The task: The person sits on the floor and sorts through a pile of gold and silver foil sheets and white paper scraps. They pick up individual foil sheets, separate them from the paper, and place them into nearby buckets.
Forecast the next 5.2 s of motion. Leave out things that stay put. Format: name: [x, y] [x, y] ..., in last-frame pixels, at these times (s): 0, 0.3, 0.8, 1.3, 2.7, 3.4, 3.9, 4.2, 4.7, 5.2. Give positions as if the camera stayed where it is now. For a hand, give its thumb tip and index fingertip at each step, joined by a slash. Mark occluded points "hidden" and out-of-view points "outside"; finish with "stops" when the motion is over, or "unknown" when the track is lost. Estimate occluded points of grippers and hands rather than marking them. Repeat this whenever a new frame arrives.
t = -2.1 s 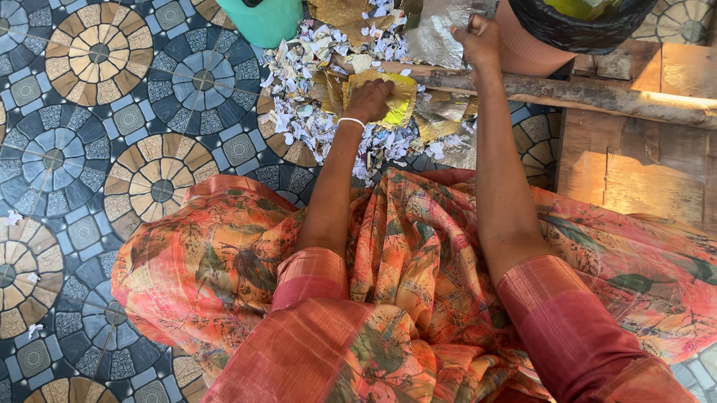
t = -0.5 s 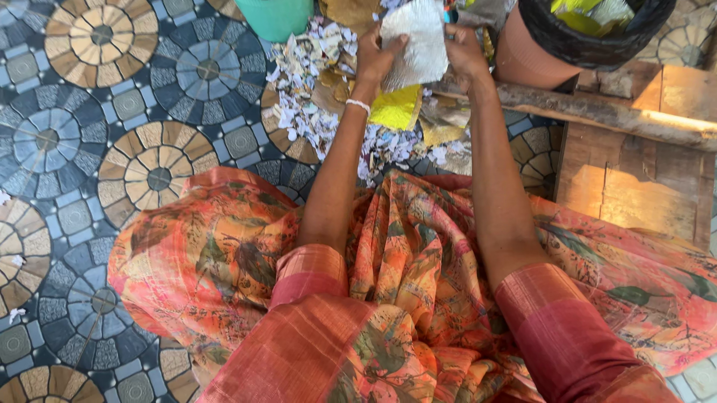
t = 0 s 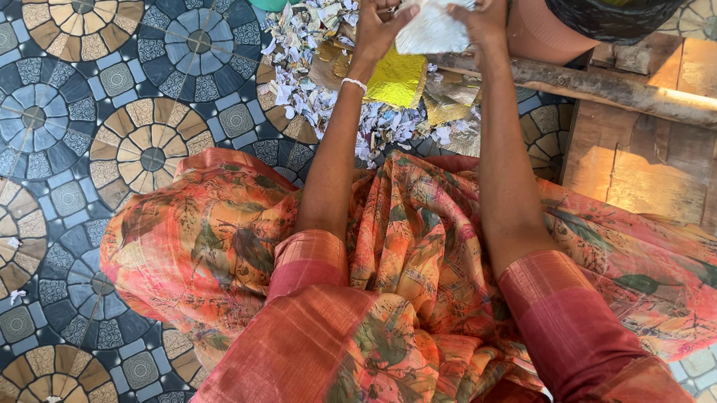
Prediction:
stack of silver-backed foil sheets: [432, 25] [438, 23] [447, 21] [444, 18] [408, 29] [419, 26] [466, 17] [473, 10] [440, 29] [406, 37]
yellow foil sheet: [397, 78] [392, 78] [397, 70] [387, 37] hidden hidden hidden hidden hidden hidden
gold and blue foil sheet: hidden hidden hidden [395, 85] [395, 85] [395, 85] [390, 81] [384, 75] [386, 35] [361, 21]
left hand: [415, 12]/[400, 4] [401, 117]/[414, 66] [403, 95]/[409, 70] [382, 37]/[381, 30] outside [395, 25]/[391, 20] [400, 119]/[419, 76] [405, 84]/[412, 66] [372, 44]/[369, 28] [369, 31]/[366, 26]

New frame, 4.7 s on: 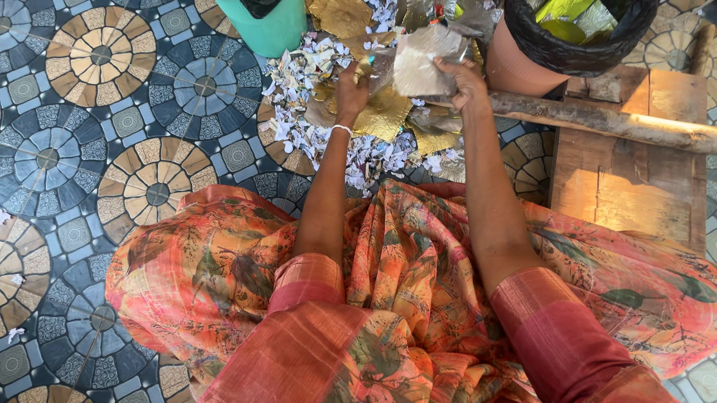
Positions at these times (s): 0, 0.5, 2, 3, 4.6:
stack of silver-backed foil sheets: [428, 62] [396, 69] [393, 86] [398, 74] hidden
gold and blue foil sheet: [379, 67] [355, 55] hidden hidden hidden
gold foil sheet with silver back: [383, 114] [383, 114] [383, 114] [383, 114] [373, 102]
left hand: [365, 76]/[363, 61] [363, 64]/[360, 60] [383, 77]/[382, 66] [371, 64]/[374, 55] [380, 122]/[399, 92]
right hand: [435, 61]/[439, 57] [407, 66]/[411, 56] [409, 77]/[403, 60] [422, 67]/[425, 53] [465, 48]/[475, 46]

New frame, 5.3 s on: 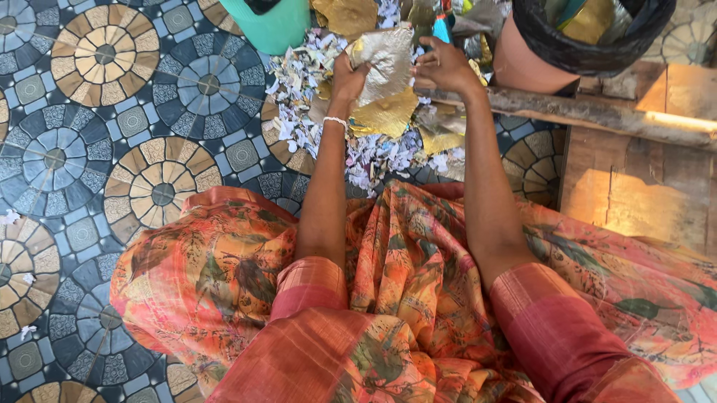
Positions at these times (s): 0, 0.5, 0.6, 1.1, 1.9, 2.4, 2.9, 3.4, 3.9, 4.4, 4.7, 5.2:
gold foil sheet with silver back: [382, 64] [396, 68] [399, 63] [437, 51] [445, 44] [446, 43] [443, 41] [405, 62] [397, 65] [408, 54] [401, 55] [396, 55]
gold foil sheet with silver back: [384, 113] [384, 113] [384, 113] [384, 113] [385, 108] [382, 111] [381, 85] [370, 70] [373, 60] hidden hidden hidden
left hand: [369, 65]/[367, 46] [385, 69]/[376, 44] [388, 69]/[378, 47] [382, 128]/[398, 87] [397, 104]/[393, 96] [387, 88]/[381, 93] [371, 78]/[373, 80] [354, 43]/[356, 57] [368, 40]/[374, 47] [395, 54]/[388, 38] [393, 60]/[380, 32] [387, 57]/[381, 33]
right hand: [413, 72]/[423, 38] [409, 62]/[411, 57] [414, 55]/[416, 49] [461, 33]/[475, 22] [459, 32]/[460, 29] [459, 35]/[461, 28] [455, 35]/[459, 32] [415, 57]/[417, 46] [406, 55]/[408, 45] [423, 44]/[434, 28] [414, 48]/[441, 15] [406, 51]/[412, 40]

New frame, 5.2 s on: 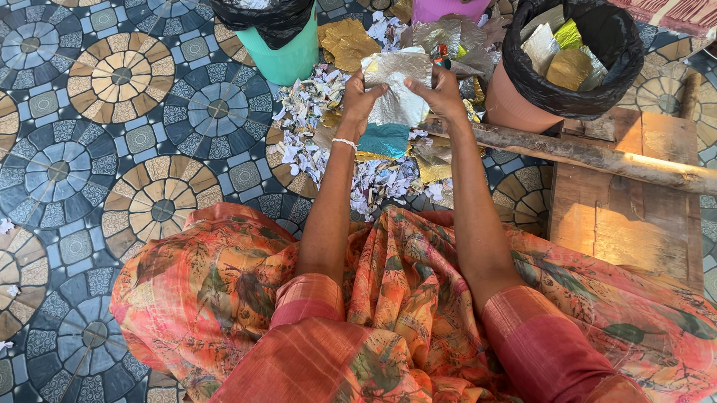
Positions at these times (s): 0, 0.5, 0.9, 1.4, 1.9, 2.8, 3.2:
gold foil sheet with silver back: [397, 86] [395, 89] [405, 85] [406, 86] [407, 86] [411, 89] [417, 88]
left hand: [388, 88]/[383, 66] [391, 84]/[374, 61] [399, 90]/[391, 68] [401, 90]/[395, 75] [392, 85]/[395, 81] [378, 98]/[394, 90] [378, 90]/[389, 85]
right hand: [406, 84]/[412, 75] [396, 93]/[403, 77] [410, 85]/[415, 74] [409, 87]/[415, 71] [424, 85]/[422, 79] [418, 87]/[424, 68] [428, 82]/[433, 72]

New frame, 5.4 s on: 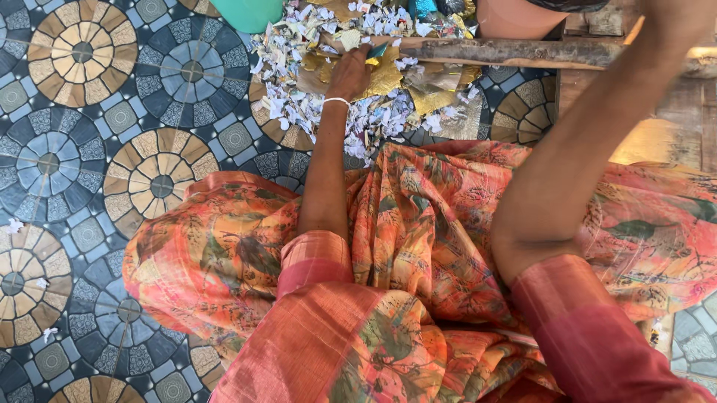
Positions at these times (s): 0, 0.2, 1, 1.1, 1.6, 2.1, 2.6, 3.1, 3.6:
teal foil sheet: [374, 52] [371, 34] [395, 10] [396, 8] [398, 10] [401, 13] [405, 25] [399, 16] [398, 18]
left hand: [368, 66]/[367, 48] [360, 51]/[355, 33] [377, 24]/[379, 14] [374, 20]/[378, 10] [383, 20]/outside [387, 26]/[382, 6] [393, 27]/[387, 10] [387, 20]/[382, 0] [385, 22]/[380, 7]

